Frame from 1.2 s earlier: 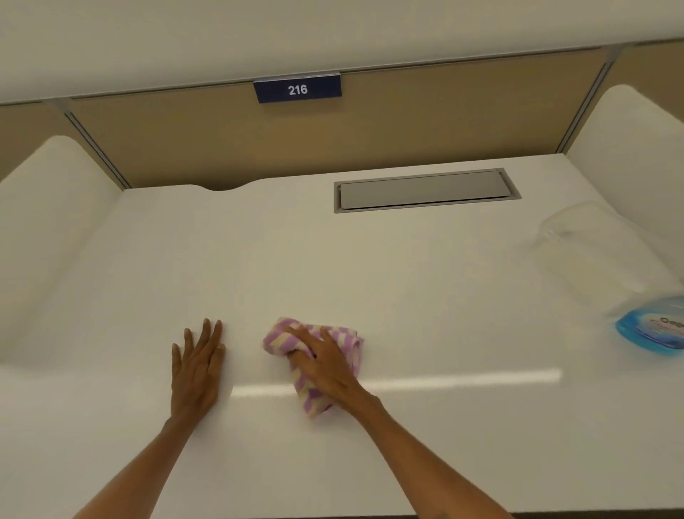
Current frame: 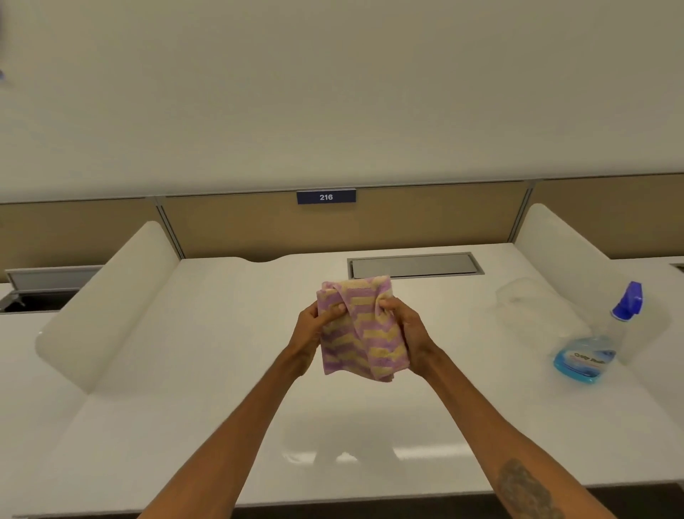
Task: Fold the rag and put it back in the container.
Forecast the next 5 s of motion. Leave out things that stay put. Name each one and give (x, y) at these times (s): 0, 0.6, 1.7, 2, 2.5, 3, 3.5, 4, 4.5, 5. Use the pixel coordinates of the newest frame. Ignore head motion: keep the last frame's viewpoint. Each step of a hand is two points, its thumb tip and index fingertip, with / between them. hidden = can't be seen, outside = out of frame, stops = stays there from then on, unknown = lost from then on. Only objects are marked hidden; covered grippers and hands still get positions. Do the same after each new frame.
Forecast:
pink and yellow striped rag: (361, 329) (376, 312) (422, 320) (438, 320) (457, 328) (416, 285) (413, 285) (452, 287) (505, 275) (535, 273)
left hand: (344, 306)/(346, 301) (372, 285)/(372, 283) (407, 287)/(408, 289) (411, 287)/(415, 290) (436, 280)/(433, 280) (404, 249)/(403, 264) (393, 262)/(393, 275) (427, 282)/(429, 285) (486, 277)/(473, 274) (521, 280)/(507, 270)
right hand: (379, 300)/(362, 297) (377, 297)/(386, 286) (422, 298)/(411, 288) (456, 290)/(456, 278) (456, 300)/(448, 301) (441, 280)/(425, 282) (431, 283)/(431, 276) (475, 278)/(487, 268) (529, 262)/(523, 263) (537, 258)/(548, 263)

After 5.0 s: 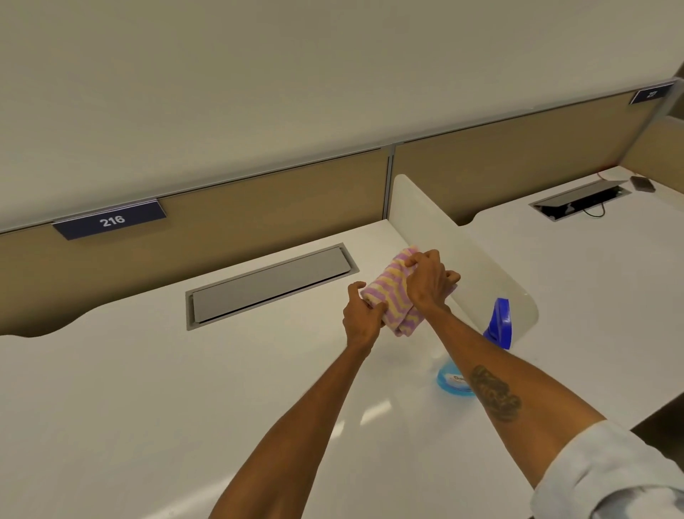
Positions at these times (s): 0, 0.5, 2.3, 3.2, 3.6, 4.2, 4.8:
pink and yellow striped rag: (398, 292) (403, 286) (411, 299) (423, 301) (421, 312) stops
left hand: (385, 303)/(369, 289) (395, 296)/(381, 288) (401, 318)/(383, 309) (401, 349)/(385, 329) (402, 407)/(385, 369) (389, 465)/(367, 395) (388, 467)/(368, 395)
right hand: (400, 267)/(413, 268) (406, 268)/(423, 268) (397, 314)/(409, 292) (410, 315)/(421, 297) (403, 348)/(404, 336) (443, 369)/(474, 369) (471, 343)/(503, 341)

